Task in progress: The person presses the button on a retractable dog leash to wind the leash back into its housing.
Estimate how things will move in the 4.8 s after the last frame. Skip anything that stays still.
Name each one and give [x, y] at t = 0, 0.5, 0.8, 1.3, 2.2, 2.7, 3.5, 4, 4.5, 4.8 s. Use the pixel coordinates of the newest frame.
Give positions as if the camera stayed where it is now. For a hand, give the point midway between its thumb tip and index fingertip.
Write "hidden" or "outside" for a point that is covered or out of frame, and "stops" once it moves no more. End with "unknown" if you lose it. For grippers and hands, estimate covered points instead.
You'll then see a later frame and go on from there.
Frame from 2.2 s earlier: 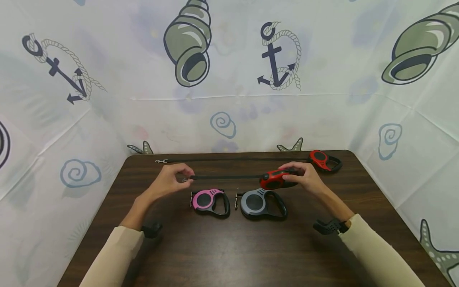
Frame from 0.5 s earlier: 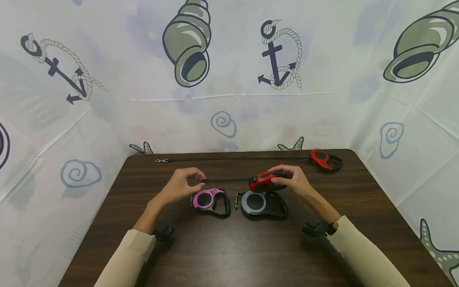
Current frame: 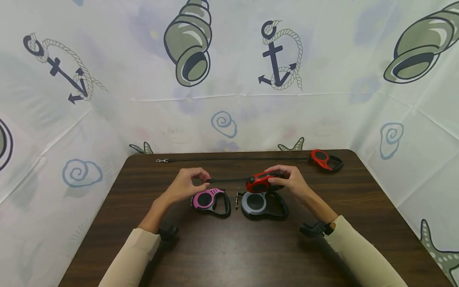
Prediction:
red retractable dog leash: [264, 182] [260, 183] [257, 183] [251, 184] [247, 186] [245, 189] [227, 206] [214, 224] [214, 229] [214, 230]
left hand: [203, 183] [208, 184] [211, 184] [215, 184] [220, 185] [221, 189] [203, 206] [191, 221] [191, 227] [191, 227]
right hand: [262, 176] [258, 176] [254, 176] [249, 177] [244, 177] [244, 179] [225, 194] [213, 211] [211, 215] [213, 217]

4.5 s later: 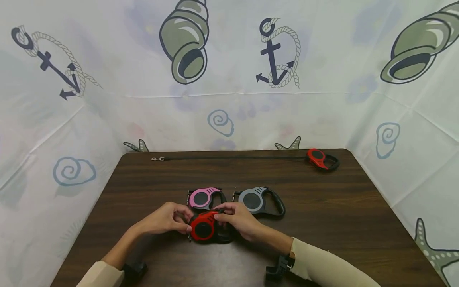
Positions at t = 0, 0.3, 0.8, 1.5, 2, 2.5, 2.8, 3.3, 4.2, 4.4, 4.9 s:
left hand: [187, 226] [188, 226] [187, 226] [188, 225] [184, 217] [171, 200] [164, 187] [157, 171] [159, 162] [162, 162] [164, 162]
right hand: [208, 214] [209, 215] [210, 218] [212, 220] [217, 217] [246, 192] [266, 181] [298, 169] [313, 163] stops

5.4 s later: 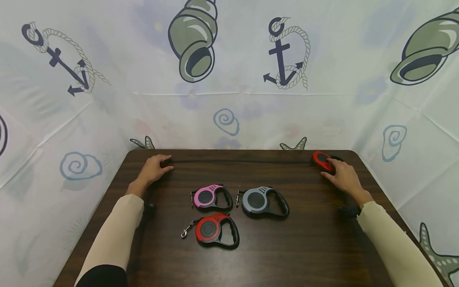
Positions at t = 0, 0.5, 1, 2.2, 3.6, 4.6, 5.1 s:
red retractable dog leash: [326, 162] [327, 166] [329, 171] [331, 168] [338, 165] [356, 175] [353, 171]
left hand: [166, 161] [163, 166] [162, 171] [158, 166] [150, 170] [144, 185] [142, 185]
right hand: [319, 166] [321, 168] [323, 172] [325, 165] [335, 162] [344, 163] [342, 161]

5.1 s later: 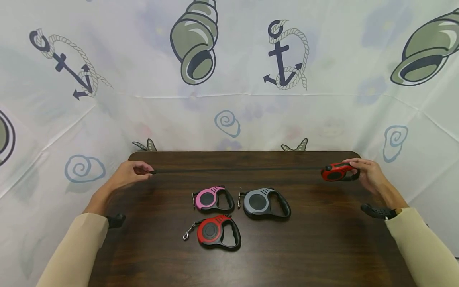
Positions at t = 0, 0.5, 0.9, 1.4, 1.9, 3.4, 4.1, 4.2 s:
red retractable dog leash: [339, 172] [337, 166] [336, 167] [332, 174] [330, 177] [320, 172] [315, 174] [314, 174]
left hand: [146, 175] [150, 172] [151, 172] [152, 172] [155, 174] [164, 173] [169, 172] [170, 172]
right hand: [339, 163] [337, 157] [334, 158] [331, 166] [327, 168] [316, 165] [312, 166] [311, 166]

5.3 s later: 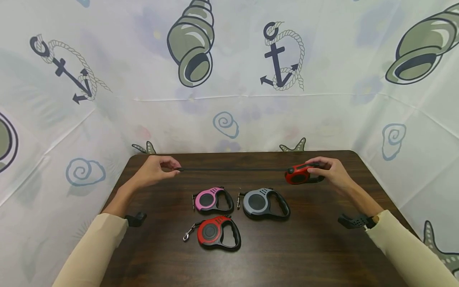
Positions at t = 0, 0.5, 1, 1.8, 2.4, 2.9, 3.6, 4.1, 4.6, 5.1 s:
red retractable dog leash: [303, 174] [300, 174] [296, 175] [289, 176] [284, 176] [279, 178] [273, 180] [268, 181] [261, 181] [257, 184]
left hand: [174, 171] [176, 172] [181, 172] [187, 172] [192, 173] [196, 175] [201, 178] [208, 179] [216, 180] [223, 182]
right hand: [301, 167] [298, 167] [294, 168] [288, 168] [282, 169] [278, 170] [272, 173] [266, 173] [260, 174] [256, 176]

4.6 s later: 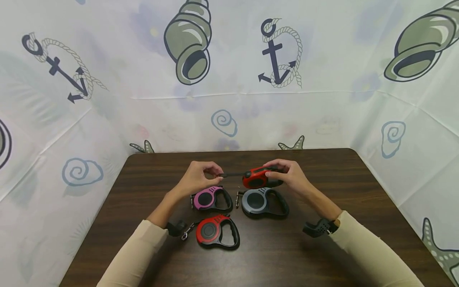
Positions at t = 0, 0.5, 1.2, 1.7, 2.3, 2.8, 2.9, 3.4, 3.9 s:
red retractable dog leash: [261, 178] [257, 180] [256, 183] [258, 188] [263, 208] [265, 222] [265, 224] stops
left hand: [216, 178] [223, 180] [229, 182] [232, 186] [237, 207] [239, 219] stops
right hand: [259, 170] [256, 173] [254, 176] [257, 180] [260, 197] [261, 210] [261, 212] [262, 215] [262, 217]

